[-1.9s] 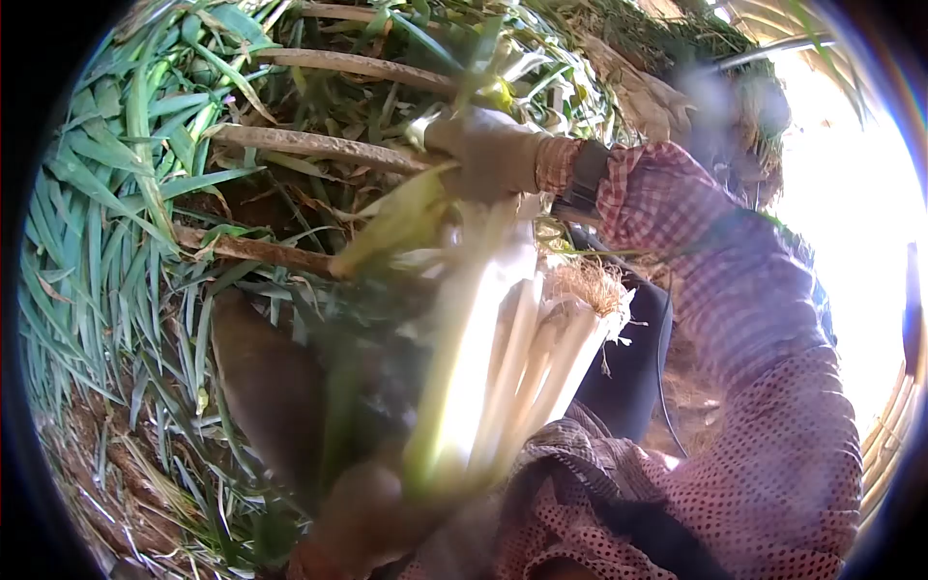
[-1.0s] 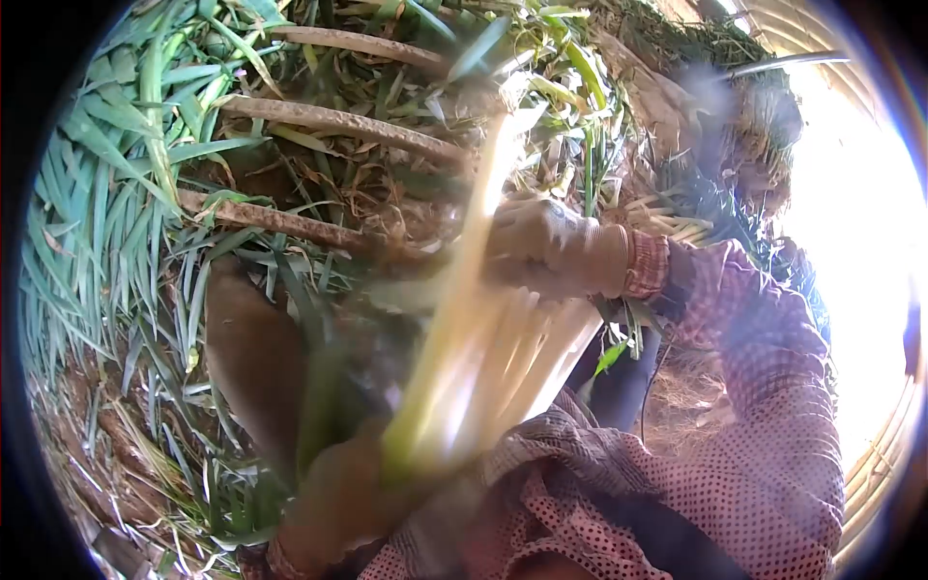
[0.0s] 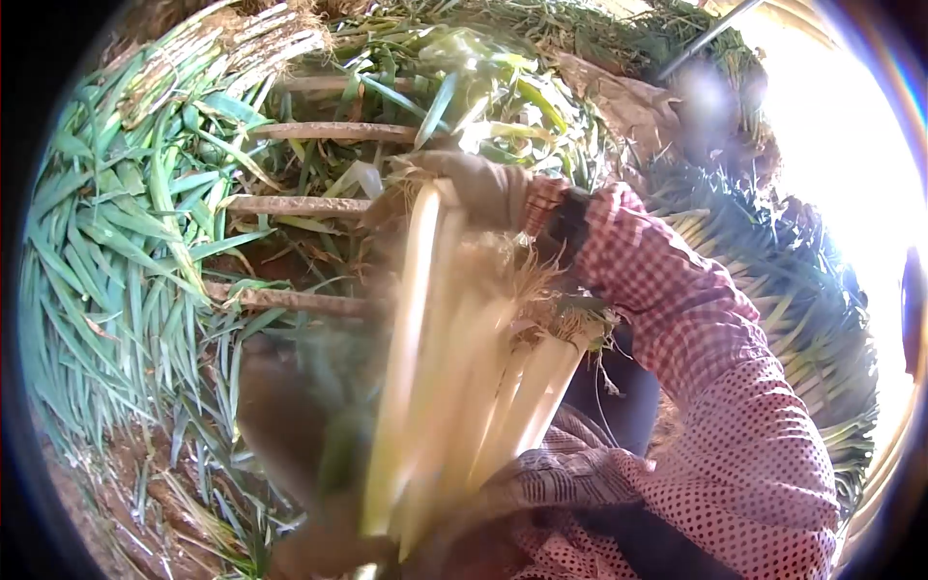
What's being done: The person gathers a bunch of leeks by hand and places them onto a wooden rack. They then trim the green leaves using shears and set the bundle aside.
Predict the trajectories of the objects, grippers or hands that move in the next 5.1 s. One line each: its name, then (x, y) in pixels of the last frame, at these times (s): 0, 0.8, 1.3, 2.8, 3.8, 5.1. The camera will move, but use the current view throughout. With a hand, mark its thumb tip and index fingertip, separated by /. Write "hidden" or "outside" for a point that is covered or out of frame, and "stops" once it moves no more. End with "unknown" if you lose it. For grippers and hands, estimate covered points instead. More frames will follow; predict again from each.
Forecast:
bunch of peeled white leeks: (435, 442) (378, 465) (386, 490) (386, 474) (425, 506) (406, 524)
left hand: (386, 544)/(389, 489) (364, 533)/(349, 511) (387, 528)/(365, 503) (372, 530)/(351, 501) (403, 535)/(371, 501) (434, 538)/(380, 499)
right hand: (412, 190)/(384, 174) (566, 208)/(556, 195) (501, 227)/(488, 204) (432, 110)/(427, 86) (508, 368)/(514, 348) (551, 236)/(539, 230)

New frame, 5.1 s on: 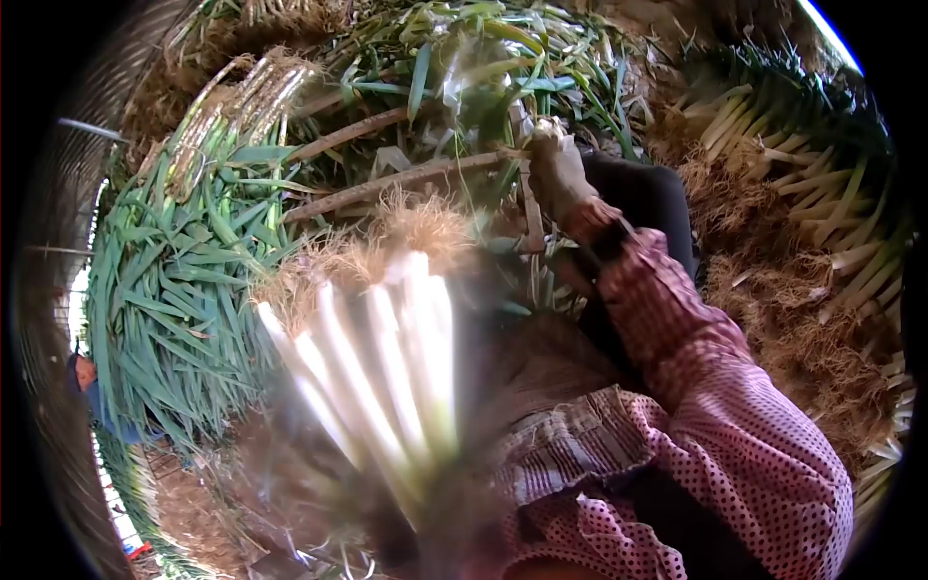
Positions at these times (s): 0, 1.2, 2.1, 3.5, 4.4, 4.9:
bunch of peeled white leeks: (399, 428) (593, 346) (498, 450) (509, 208) (520, 171) (510, 204)
left hand: (405, 435)/(392, 411) (486, 183)/(445, 158) (391, 232)/(360, 200) (433, 140)/(429, 130) (447, 105)/(453, 103) (402, 52)/(388, 62)
right hand: (503, 150)/(501, 149) (385, 438)/(292, 290) (460, 474)/(364, 409) (584, 274)/(562, 250) (588, 250)/(550, 226) (569, 275)/(538, 252)

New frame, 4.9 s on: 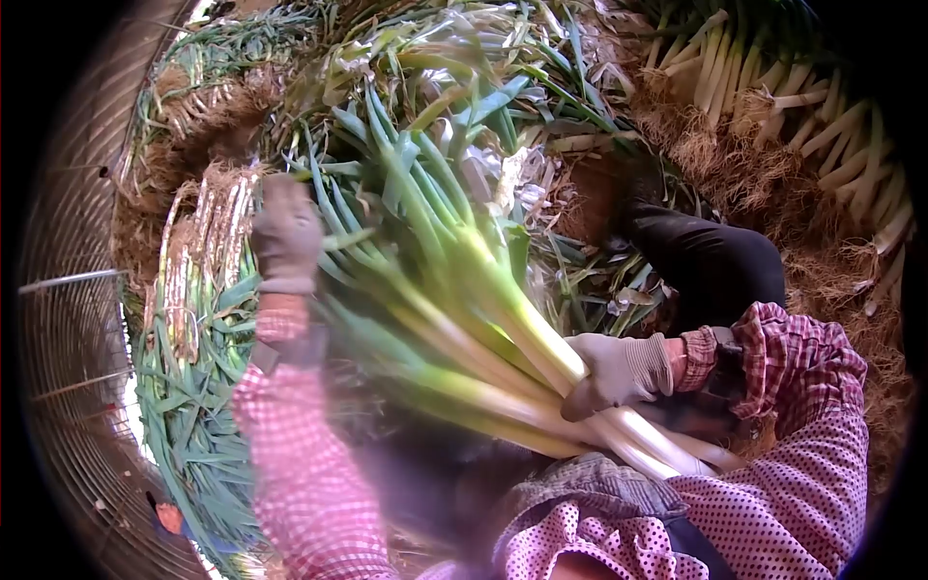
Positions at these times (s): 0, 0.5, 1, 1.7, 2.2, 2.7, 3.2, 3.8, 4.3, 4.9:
bunch of peeled white leeks: (486, 341) (488, 344) (491, 384) (492, 353) (448, 378) (507, 351) (517, 334) (525, 345) (438, 384) hidden
left hand: (301, 184)/(295, 199) (393, 232)/(399, 239) (475, 269)/(478, 246) (431, 434)/(439, 446) (414, 480)/(456, 404) (459, 431)/(461, 433) (352, 237)/(355, 232) (472, 399)/(519, 367) (600, 325)/(578, 254) unknown
right hand: (563, 418)/(531, 380) (566, 410)/(532, 375) (563, 440)/(534, 381) (586, 387)/(557, 365) (561, 450)/(526, 397) (635, 390)/(612, 391) (628, 386)/(602, 379) (599, 390)/(563, 389) (528, 519)/(466, 452) unknown

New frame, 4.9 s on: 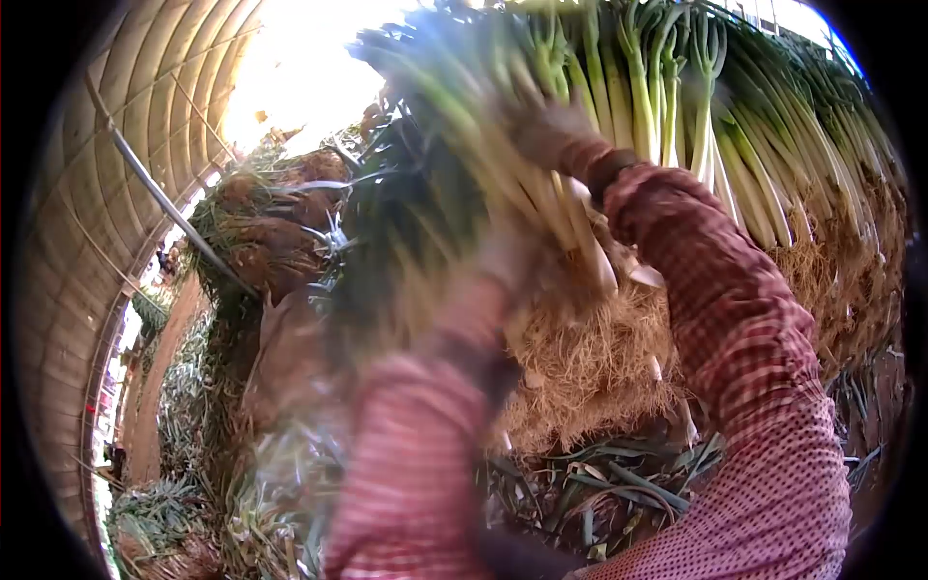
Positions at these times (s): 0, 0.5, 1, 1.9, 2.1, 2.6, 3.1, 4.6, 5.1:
bunch of peeled white leeks: (508, 152) (477, 168) (459, 184) hidden hidden hidden hidden hidden hidden
left hand: (521, 224)/(501, 193) (414, 573)/(406, 555) unknown
right hand: (504, 138)/(494, 105) (536, 150)/(513, 126) unknown

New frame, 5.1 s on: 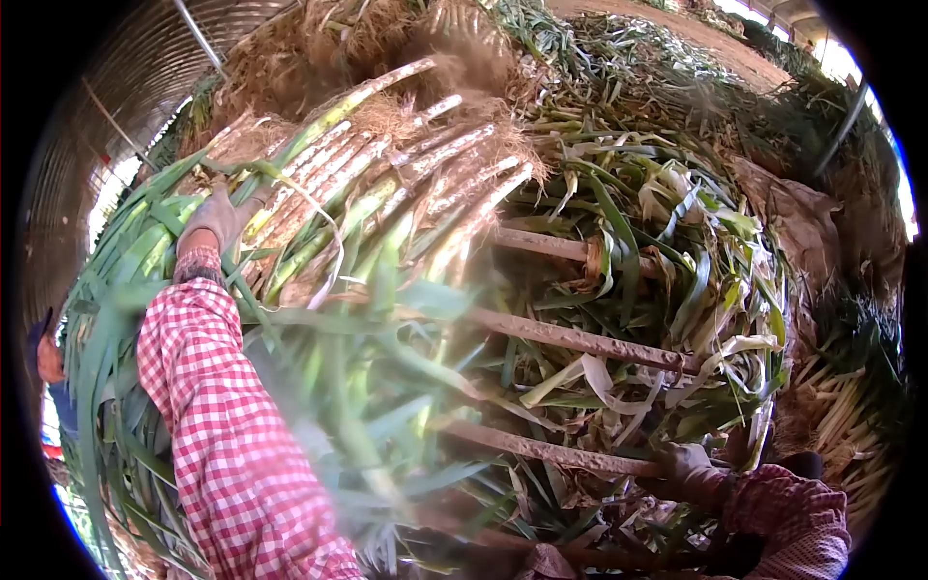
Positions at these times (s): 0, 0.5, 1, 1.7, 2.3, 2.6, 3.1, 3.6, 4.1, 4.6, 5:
bunch of unpeeled muddy leeks: (370, 290) (370, 290) (370, 290) (364, 342) (487, 408) (487, 408) (475, 402) (498, 410) (547, 407) (585, 467) (538, 428)
left hand: (260, 193)/(217, 183) (258, 180)/(223, 197) (260, 207)/(226, 241) (434, 329)/(340, 355) (374, 282)/(312, 234) (401, 255)/(342, 264) (557, 403)/(509, 407) (447, 349)/(383, 334) (574, 449)/(555, 419) (671, 526)/(646, 494) (455, 354)/(379, 353)
right hand: (640, 485)/(655, 466) (643, 484)/(652, 468) (644, 481)/(657, 467) (652, 482)/(655, 473) (644, 485)/(654, 466) (642, 482)/(657, 464) (645, 482)/(660, 471) (645, 481)/(659, 469) (653, 498)/(660, 456) (836, 542)/(841, 517) (766, 482)/(774, 472)

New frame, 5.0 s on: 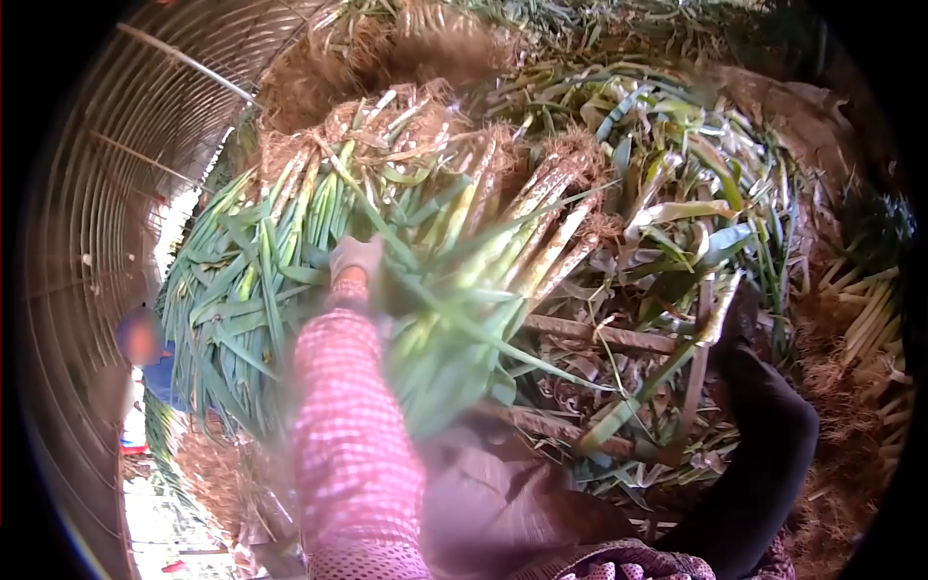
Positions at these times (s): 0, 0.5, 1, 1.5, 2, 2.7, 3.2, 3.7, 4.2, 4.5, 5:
small handful of thin leeks: (355, 196) (330, 182) hidden (644, 243) (578, 421) (595, 371) (589, 396) (584, 404) (585, 407) (585, 402) (591, 394)
long-handled trimming blade: hidden hidden hidden (814, 561) (661, 511) (658, 500) (673, 443) (649, 556) (647, 538) (662, 509) (673, 467)
left hand: (385, 234)/(352, 244) (341, 190)/(329, 199) unknown
right hand: (778, 397)/(789, 386) (762, 394)/(770, 385) (760, 476)/(762, 467) (824, 540)/(808, 514) (625, 511)/(651, 462) (623, 498)/(651, 429) (650, 406)/(669, 347) (624, 568)/(654, 498) (615, 555)/(649, 485) (638, 520)/(669, 451) (647, 418)/(663, 354)

